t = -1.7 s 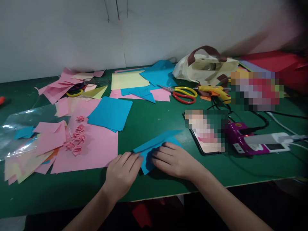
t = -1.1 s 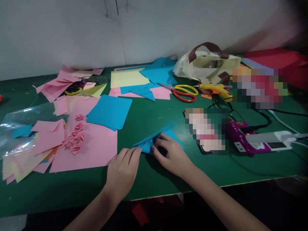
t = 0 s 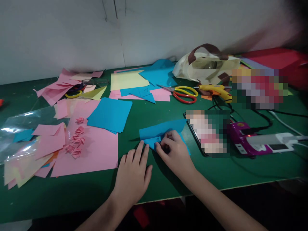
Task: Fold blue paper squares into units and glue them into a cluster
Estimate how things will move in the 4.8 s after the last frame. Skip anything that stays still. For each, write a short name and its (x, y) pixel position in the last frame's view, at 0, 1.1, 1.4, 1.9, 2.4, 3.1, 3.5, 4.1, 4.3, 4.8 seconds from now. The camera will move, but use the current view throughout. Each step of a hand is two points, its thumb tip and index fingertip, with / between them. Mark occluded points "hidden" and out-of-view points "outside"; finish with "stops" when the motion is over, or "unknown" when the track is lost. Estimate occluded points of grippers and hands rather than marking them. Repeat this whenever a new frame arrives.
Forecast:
blue paper square: (161, 134) (161, 134) (161, 134) (161, 134) (161, 135) (161, 135) (161, 137) (163, 137) (163, 139) (165, 151)
left hand: (148, 163)/(149, 146) (148, 163)/(149, 145) (148, 164)/(149, 145) (148, 163)/(149, 145) (159, 172)/(149, 146) (157, 171)/(153, 147) (157, 171)/(153, 148) (156, 171)/(152, 148) (158, 176)/(157, 152) (162, 181)/(154, 161)
right hand: (157, 142)/(163, 150) (158, 140)/(165, 150) (159, 140)/(165, 150) (159, 140)/(165, 150) (159, 140)/(165, 149) (160, 140)/(166, 146) (160, 142)/(158, 144) (163, 152)/(154, 147) (171, 155)/(159, 147) (173, 148)/(174, 135)

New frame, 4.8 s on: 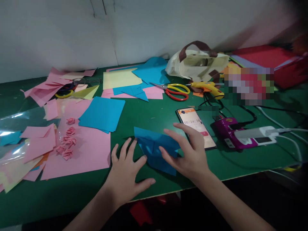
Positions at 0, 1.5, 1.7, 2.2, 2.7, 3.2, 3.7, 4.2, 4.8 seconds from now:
blue paper square: (155, 149) (148, 161) stops
left hand: (154, 178)/(147, 159) (139, 163)/(137, 147) (139, 162)/(137, 147) (139, 161)/(142, 142) (141, 162)/(143, 144) (140, 162)/(143, 147) (140, 162)/(143, 144) (141, 162)/(144, 144) (139, 161)/(145, 143)
right hand: (164, 145)/(164, 132) (155, 140)/(147, 137) (153, 146)/(145, 144) (153, 150)/(143, 146) (149, 151)/(145, 147) (149, 148)/(145, 150) (148, 148)/(138, 136) (149, 148)/(140, 138) (163, 152)/(167, 154)

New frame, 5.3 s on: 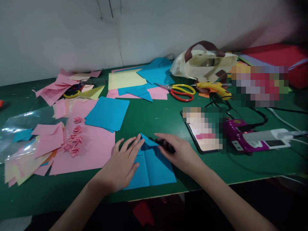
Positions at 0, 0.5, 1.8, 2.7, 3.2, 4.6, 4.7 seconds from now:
left hand: (136, 160)/(146, 141) (141, 157)/(143, 145) (145, 159)/(150, 142) (146, 163)/(152, 144) (148, 164)/(152, 144) (152, 164)/(148, 142) (152, 164)/(148, 142)
right hand: (160, 146)/(154, 136) (158, 141)/(150, 137) (160, 144)/(150, 141) stops

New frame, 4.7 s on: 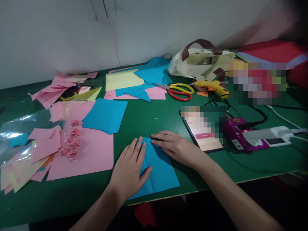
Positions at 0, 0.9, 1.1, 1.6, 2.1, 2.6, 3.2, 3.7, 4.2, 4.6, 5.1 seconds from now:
blue paper square: (152, 167) (151, 166) (151, 166) (151, 166) (152, 167) (152, 166) (152, 168) (158, 139) (147, 134) stops
left hand: (151, 166)/(147, 144) (156, 169)/(147, 140) (158, 170)/(148, 140) (158, 171)/(150, 144) (157, 171)/(151, 142) (155, 168)/(152, 144) (152, 166)/(148, 142) (158, 169)/(140, 142) (153, 173)/(146, 152) (151, 174)/(152, 155) (152, 173)/(152, 156)
right hand: (161, 145)/(150, 143) (161, 145)/(150, 143) (162, 145)/(151, 143) (157, 144)/(145, 137) (164, 148)/(154, 141) (158, 146)/(159, 137) (152, 159)/(150, 152) (152, 162)/(153, 138) (164, 151)/(158, 152) (160, 148)/(161, 149) (160, 145)/(162, 146)

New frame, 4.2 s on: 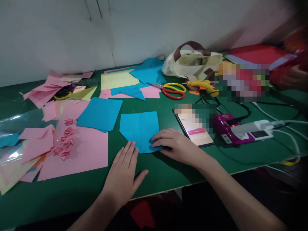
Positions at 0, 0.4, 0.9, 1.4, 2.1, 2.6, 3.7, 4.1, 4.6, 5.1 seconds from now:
left hand: (147, 169)/(140, 149) (145, 170)/(146, 152) (146, 169)/(146, 152) (145, 170)/(148, 152) (145, 170)/(147, 151) (145, 170)/(146, 153) (146, 170)/(146, 152) (147, 170)/(145, 152) (150, 173)/(146, 153) (152, 175)/(145, 151)
right hand: (158, 148)/(152, 149) (154, 144)/(154, 146) (153, 141)/(155, 143) (155, 143)/(156, 147) (153, 139)/(157, 143) (153, 139)/(158, 143) (153, 140)/(159, 143) (153, 139)/(158, 142) (151, 145)/(147, 151) (168, 140)/(156, 148)

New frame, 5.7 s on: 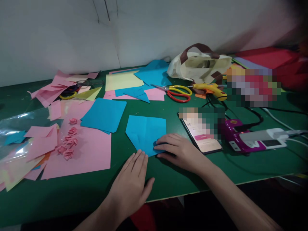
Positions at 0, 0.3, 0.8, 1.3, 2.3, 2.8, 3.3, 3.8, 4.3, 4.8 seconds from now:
blue paper square: (146, 134) (146, 137) (146, 138) (143, 142) (142, 153) (143, 152) (140, 156) (139, 158) (139, 160) (138, 158)
left hand: (153, 177)/(149, 158) (150, 177)/(155, 163) (150, 177)/(153, 165) (165, 205)/(161, 169) (158, 215)/(168, 176) (159, 184)/(164, 179) (152, 172)/(141, 148) (150, 173)/(135, 139) (152, 175)/(141, 144) (152, 176)/(143, 150)
right hand: (159, 155)/(154, 151) (155, 153)/(157, 153) (151, 146)/(159, 138) (154, 140)/(159, 122) (155, 145)/(148, 134) (155, 142)/(156, 131) (157, 145)/(147, 137) (153, 149)/(142, 145) (150, 158)/(139, 148) (150, 154)/(140, 148)

